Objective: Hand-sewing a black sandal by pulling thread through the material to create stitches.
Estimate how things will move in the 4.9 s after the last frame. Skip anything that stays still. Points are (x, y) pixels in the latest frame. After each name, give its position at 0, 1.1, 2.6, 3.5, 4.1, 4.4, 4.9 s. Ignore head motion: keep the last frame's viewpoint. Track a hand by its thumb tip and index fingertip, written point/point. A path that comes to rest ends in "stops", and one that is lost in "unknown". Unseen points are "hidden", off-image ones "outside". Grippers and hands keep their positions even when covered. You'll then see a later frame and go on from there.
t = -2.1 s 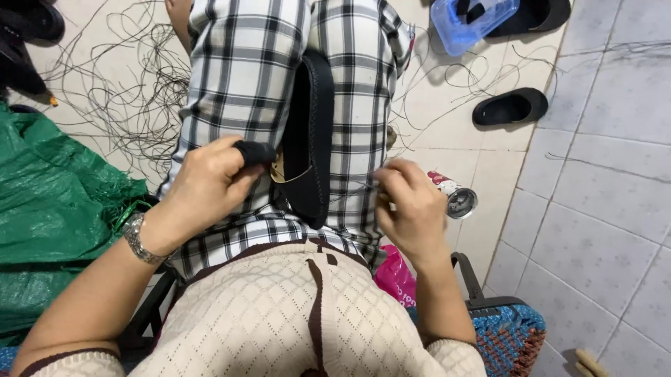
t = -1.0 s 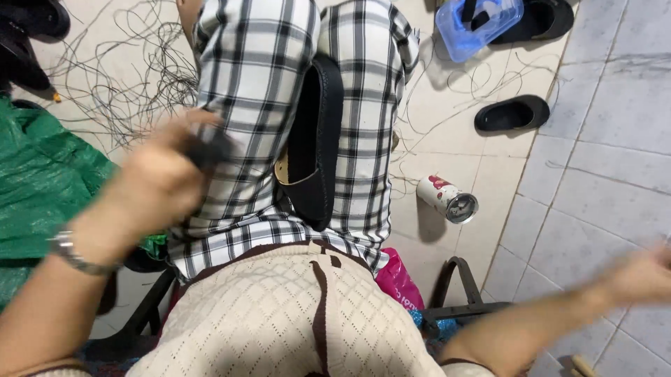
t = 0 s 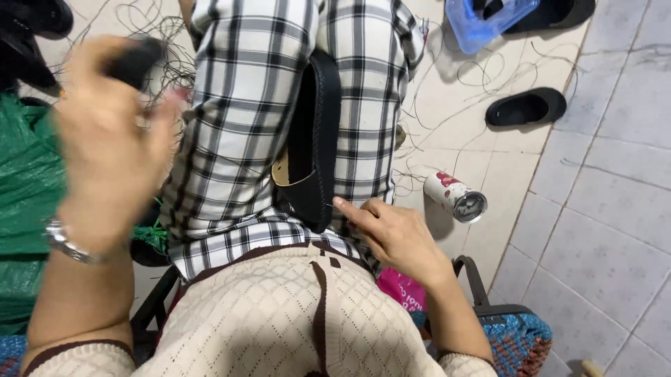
black sandal with tan lining: (312, 141) (319, 142) (370, 166) (319, 133) (318, 140) (313, 138) (313, 138)
wooden-handled sewing awl: (362, 208) (358, 215) hidden (337, 206) (354, 219) (364, 226) hidden
black sewing thread: (236, 143) hidden hidden hidden (360, 217) (332, 213) (346, 193)
left hand: (205, 110)/(171, 131) (314, 190)/(280, 192) (276, 253)/(261, 253) (292, 167)/(287, 171) (286, 183)/(296, 181) (267, 163)/(274, 154) (266, 167)/(255, 172)
right hand: (360, 222)/(342, 201) (365, 230)/(342, 205) (386, 180)/(442, 126) (337, 216)/(334, 200) (408, 262)/(393, 244) (338, 227)/(337, 221) (372, 193)/(363, 188)

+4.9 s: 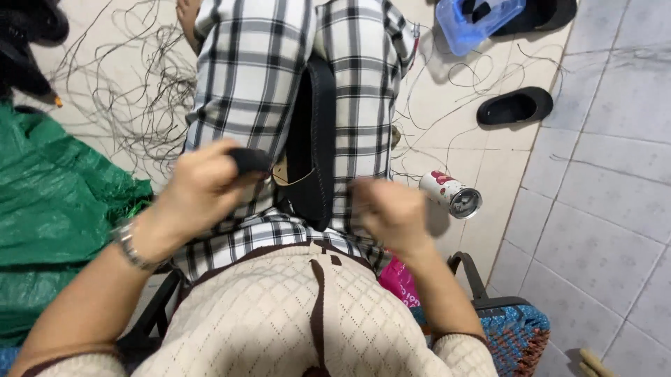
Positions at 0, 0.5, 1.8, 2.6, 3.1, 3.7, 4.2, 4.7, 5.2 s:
wooden-handled sewing awl: hidden hidden (360, 208) (339, 203) hidden hidden (335, 212) (329, 210) (340, 213)
black sewing thread: (342, 196) (366, 207) (234, 143) hidden hidden (301, 199) (283, 172) (283, 173) (312, 188)
left hand: (263, 173)/(253, 178) (211, 172)/(222, 152) (292, 182)/(290, 169) (308, 190)/(281, 190) (262, 214)/(276, 207) (284, 205)/(299, 192) (279, 165)/(255, 176) (266, 162)/(252, 173) (293, 181)/(295, 183)
right hand: (368, 196)/(358, 190) (661, 205)/outside (354, 221)/(331, 196) (333, 213)/(321, 201) (340, 207)/(325, 180) (313, 199)/(305, 183) (342, 229)/(336, 209) (328, 223)/(329, 209) (336, 222)/(335, 204)

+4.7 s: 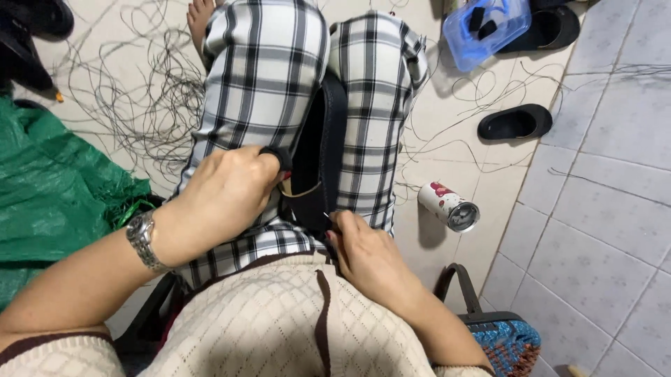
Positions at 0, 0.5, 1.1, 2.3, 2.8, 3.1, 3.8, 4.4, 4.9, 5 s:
wooden-handled sewing awl: (333, 222) (345, 226) (388, 243) hidden (369, 230) (368, 224) (365, 218) (359, 214) (336, 219) (339, 212)
black sewing thread: (289, 185) (318, 201) (354, 221) (368, 211) (336, 216) (268, 175) hidden hidden hidden hidden
left hand: (273, 174)/(258, 185) (299, 193)/(301, 195) (245, 165)/(256, 149) (257, 204)/(259, 200) (286, 147)/(303, 159) (237, 157)/(219, 171) (316, 198)/(284, 203) (310, 202)/(280, 203) (300, 200)/(272, 202) (304, 204)/(278, 207)
right hand: (332, 235)/(334, 221) (340, 235)/(340, 216) (364, 244)/(365, 224) (478, 213)/(460, 187) (344, 220)/(346, 227) (370, 226)/(356, 203) (368, 225)/(343, 199) (360, 225)/(335, 207) (336, 223)/(321, 209) (336, 222)/(330, 196)

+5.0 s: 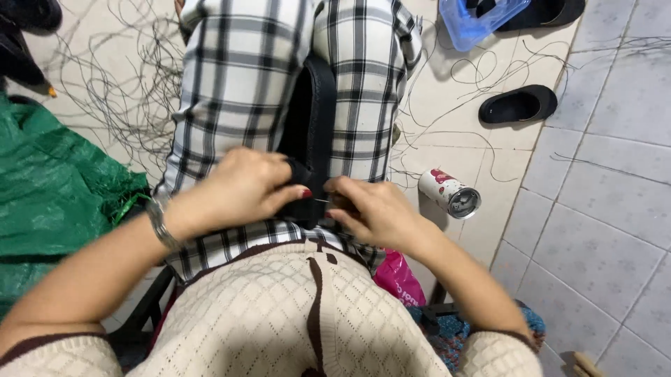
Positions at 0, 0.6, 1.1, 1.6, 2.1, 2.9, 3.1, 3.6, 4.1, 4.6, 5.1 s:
black sandal with tan lining: (309, 139) (390, 207) (322, 142) (313, 140) (319, 148) (311, 142) stops
wooden-handled sewing awl: (335, 203) hidden hidden hidden (336, 226) (365, 220) (384, 222) (342, 220) (350, 229) (358, 239) (376, 188)
black sewing thread: hidden (326, 236) (310, 210) (293, 181) (307, 194) (328, 212) (350, 214) (277, 180) (364, 216) (296, 226) (338, 198)
left hand: (300, 195)/(273, 197) (286, 248)/(266, 249) (270, 226)/(286, 213) (275, 175)/(269, 173) (285, 193)/(284, 197) (255, 165)/(262, 155) (266, 175)/(259, 176) (259, 175)/(251, 176) (116, 144)/(101, 149) (245, 247)/(224, 247) (264, 217)/(225, 220)
right hand: (332, 213)/(326, 186) (419, 211)/(491, 183) (345, 129)/(375, 68) (319, 201)/(316, 188) (343, 231)/(331, 208) (344, 229)/(342, 226) (379, 230)/(372, 222) (345, 212)/(341, 202) (649, 233)/(666, 246) (338, 234)/(335, 240) (349, 177)/(348, 182)

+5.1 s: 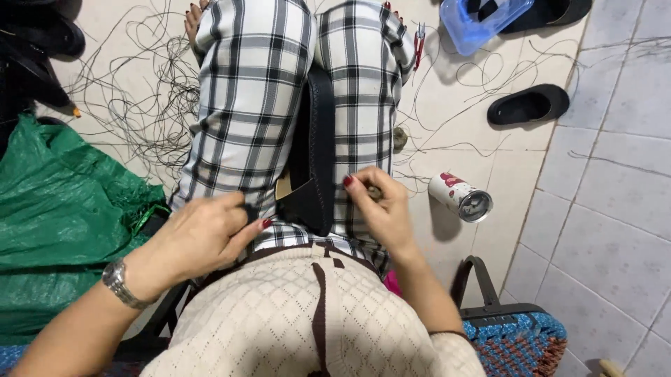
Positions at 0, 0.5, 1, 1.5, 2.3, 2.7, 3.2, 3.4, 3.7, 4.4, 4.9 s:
wooden-handled sewing awl: (372, 193) (360, 214) (359, 205) (358, 207) hidden hidden (333, 223) (425, 250) (383, 226) (406, 185) (386, 198)
black sewing thread: (335, 204) (250, 176) hidden hidden hidden (292, 219) (343, 219) (361, 219) (344, 210) (355, 201) (370, 196)
left hand: (263, 228)/(225, 233) (210, 170)/(185, 187) (298, 195)/(258, 205) (306, 197)/(272, 205) (252, 197)/(231, 195) (273, 221)/(285, 204) (282, 190)/(278, 195) (277, 192)/(275, 190) (233, 170)/(243, 156) (241, 171)/(244, 158) (101, 125)/(97, 115)
right hand: (345, 183)/(344, 188) (363, 227)/(340, 198) (358, 215)/(331, 204) (361, 219)/(333, 204) (350, 220)/(330, 206) (304, 224)/(306, 225) (338, 237)/(324, 209) (418, 266)/(402, 231) (370, 239)/(366, 222) (398, 188)/(394, 177) (536, 191)/(572, 176)

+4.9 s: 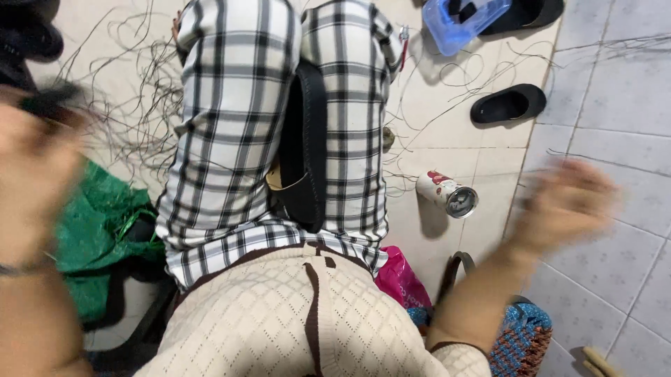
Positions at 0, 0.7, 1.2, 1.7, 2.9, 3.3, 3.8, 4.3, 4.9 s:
black sandal with tan lining: (301, 146) (301, 146) (301, 146) (305, 148) (366, 184) (300, 143) (298, 144) (313, 154) (299, 142)
wooden-handled sewing awl: (382, 197) (355, 214) (353, 205) (352, 209) hidden hidden hidden hidden (368, 220)
black sewing thread: (367, 195) (321, 211) (220, 156) hidden (309, 227) hidden hidden hidden (327, 210)
left hand: (90, 122)/(85, 113) (251, 223)/(251, 236) (165, 124)/(131, 142) (301, 195)/(270, 199) (278, 238)/(268, 238) (270, 209)/(288, 191) (265, 170)/(251, 175) (280, 199)/(276, 202) (251, 170)/(249, 170)
right hand: (526, 189)/(560, 174) (337, 213)/(338, 207) (351, 220)/(332, 189) (354, 215)/(328, 196) (389, 185)/(447, 136) (312, 125)/(336, 56) (322, 212)/(321, 194) (363, 240)/(343, 212) (345, 232)/(344, 233)

